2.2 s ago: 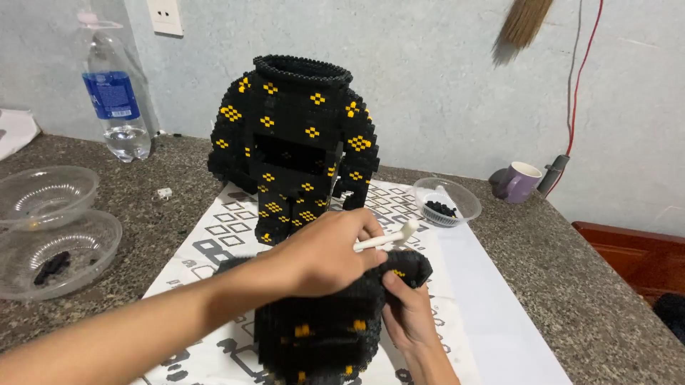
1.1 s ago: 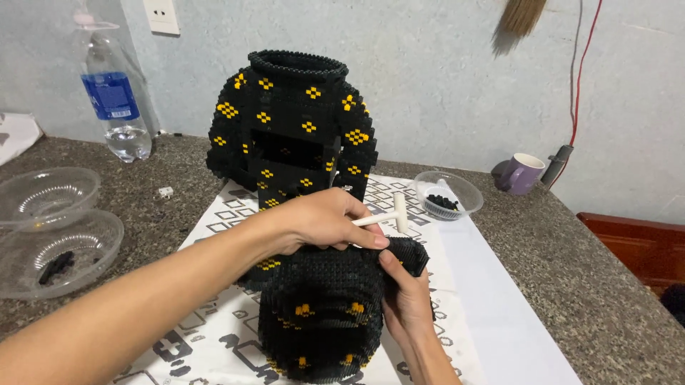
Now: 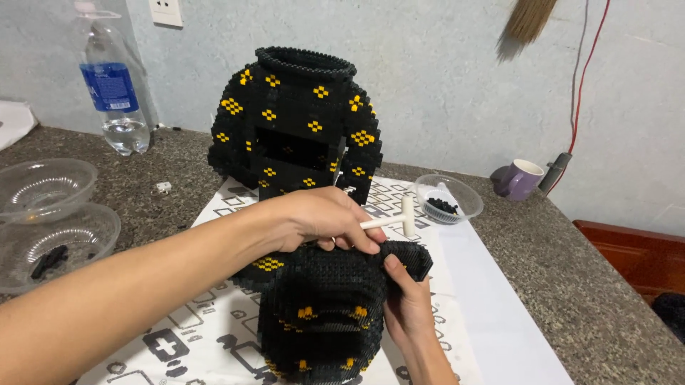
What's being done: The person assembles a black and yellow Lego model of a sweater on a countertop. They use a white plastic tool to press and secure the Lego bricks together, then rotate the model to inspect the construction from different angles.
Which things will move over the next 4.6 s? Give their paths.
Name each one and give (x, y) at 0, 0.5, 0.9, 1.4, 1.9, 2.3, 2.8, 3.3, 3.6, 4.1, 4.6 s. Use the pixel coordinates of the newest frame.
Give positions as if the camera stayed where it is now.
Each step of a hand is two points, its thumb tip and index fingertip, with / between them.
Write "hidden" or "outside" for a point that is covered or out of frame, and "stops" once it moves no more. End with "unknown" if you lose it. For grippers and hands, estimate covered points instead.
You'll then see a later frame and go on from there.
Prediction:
small white plastic mallet: (379, 222) (391, 207) (393, 231) (387, 220) (388, 241) (396, 236) (344, 167) (384, 234) (393, 226) (396, 231) (387, 246)
left hand: (377, 251)/(383, 244) (400, 214)/(370, 237) (383, 231)/(399, 219) (376, 226)/(385, 215) (377, 246)/(393, 240) (374, 242)/(403, 228) (331, 177)/(348, 155) (370, 231)/(388, 228) (376, 228)/(395, 217) (370, 234)/(395, 222) (373, 250)/(389, 244)
right hand: (385, 257)/(388, 239) (386, 258)/(390, 242) (384, 262)/(395, 250) (381, 264)/(390, 247) (382, 263)/(389, 251) (384, 262)/(392, 246) (382, 263)/(393, 259) (383, 264)/(390, 245) (384, 262)/(392, 254) (383, 263)/(393, 253) (384, 264)/(393, 241)

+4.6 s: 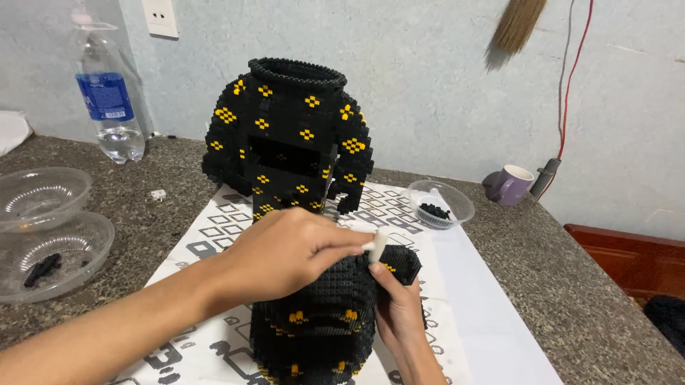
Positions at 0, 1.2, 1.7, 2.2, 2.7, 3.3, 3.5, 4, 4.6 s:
small white plastic mallet: (370, 246) (421, 244) (425, 236) (417, 228) (414, 240) (413, 237) (414, 238) (388, 235) (418, 251)
left hand: (356, 249)/(373, 244) (409, 243)/(422, 238) (408, 238)/(429, 230) (407, 230)/(401, 243) (425, 268)/(418, 260) (418, 268)/(415, 267) (420, 271)/(415, 270) (406, 247)/(375, 264) (401, 256)/(420, 241)
right hand: (371, 265)/(380, 243) (405, 264)/(405, 240) (406, 264)/(401, 246) (401, 271)/(405, 256) (397, 278)/(406, 257) (399, 277)/(405, 254) (400, 280)/(406, 257) (408, 291)/(406, 259) (402, 284)/(405, 266)

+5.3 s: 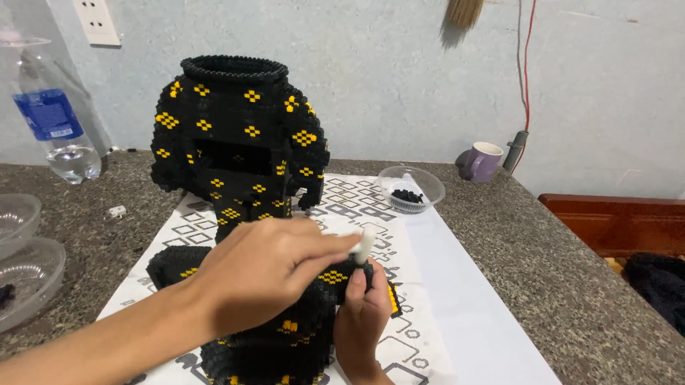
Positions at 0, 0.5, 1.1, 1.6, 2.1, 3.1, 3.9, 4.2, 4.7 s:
small white plastic mallet: (359, 247) (351, 249) (359, 248) (357, 256) (356, 246) (350, 256) (344, 249) (347, 261) (352, 248)
left hand: (332, 256)/(360, 240) (325, 259)/(354, 244) (323, 261)/(358, 242) (320, 276)/(364, 255) (320, 258)/(352, 238) (318, 262)/(354, 247) (308, 268)/(339, 246) (313, 272)/(346, 254) (311, 266)/(344, 242)

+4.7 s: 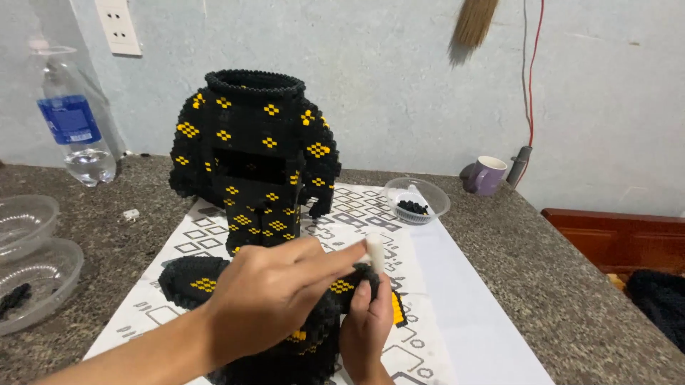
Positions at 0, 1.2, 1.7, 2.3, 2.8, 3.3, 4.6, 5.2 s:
small white plastic mallet: (369, 257) (224, 184) (92, 346) (100, 358) stops
black and yellow brick bear head: (278, 342) (273, 331) (268, 334) (256, 335) (256, 334) (266, 321) (265, 319) (267, 315)
left hand: (331, 272)/(361, 251) (221, 204)/(229, 171) (100, 346)/(97, 332) (320, 306)/(328, 273) (328, 280)/(350, 261) (330, 264)/(346, 251) (335, 248)/(337, 244) (346, 246)/(339, 239)
right hand: (366, 284)/(361, 274) (364, 285)/(363, 269) (362, 285)/(363, 268) (359, 291)/(358, 268) (349, 294)/(360, 255) (349, 275)/(339, 276) (349, 268)/(335, 259) (351, 266)/(341, 249)

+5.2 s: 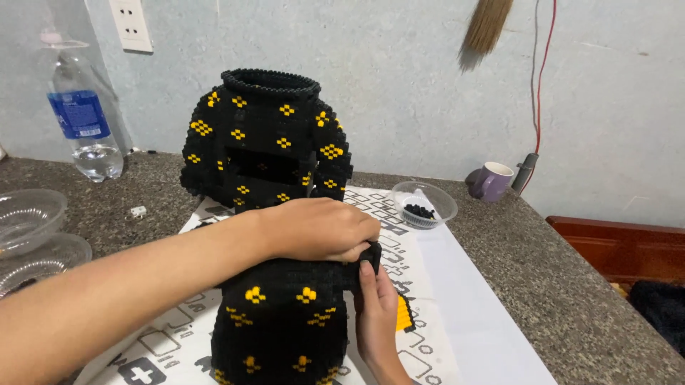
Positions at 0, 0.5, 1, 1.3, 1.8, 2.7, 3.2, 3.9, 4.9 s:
black and yellow brick bear head: (281, 313) (287, 318) (287, 304) (281, 303) (278, 303) (281, 298) stops
left hand: (362, 246)/(355, 239) (249, 248)/(251, 225) (235, 243)/(237, 226) (226, 245)/(227, 221) (223, 242)/(225, 225) (227, 254)/(236, 238) (238, 277)/(236, 227) (242, 291)/(226, 279) (342, 242)/(351, 195)
right hand: (366, 266)/(355, 249) (366, 262)/(367, 290) (376, 259)/(361, 255) (371, 257)/(358, 255) (360, 258)/(348, 260) (349, 266)/(324, 266) (358, 270)/(326, 267) (329, 280)/(355, 279) (320, 279)/(352, 278)

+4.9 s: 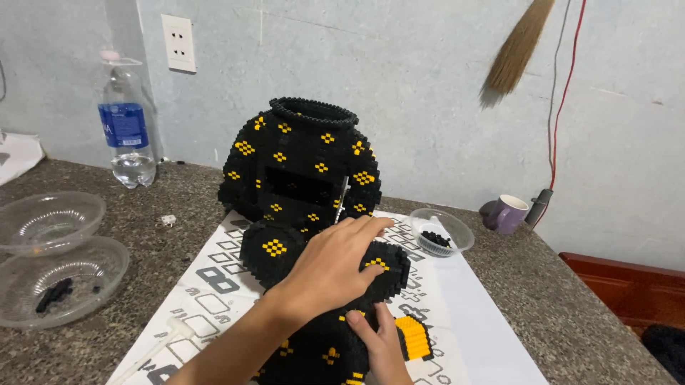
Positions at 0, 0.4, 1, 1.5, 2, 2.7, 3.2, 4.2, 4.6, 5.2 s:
left hand: (380, 268)/(391, 224) (369, 259)/(381, 232) (373, 261)/(386, 236) (236, 232)/(227, 212) (260, 260)/(243, 222) (264, 266)/(249, 223) stops
right hand: (351, 301)/(376, 302) (374, 295)/(370, 310) (375, 297)/(374, 318) (378, 293)/(360, 289) (374, 293)/(353, 286) stops

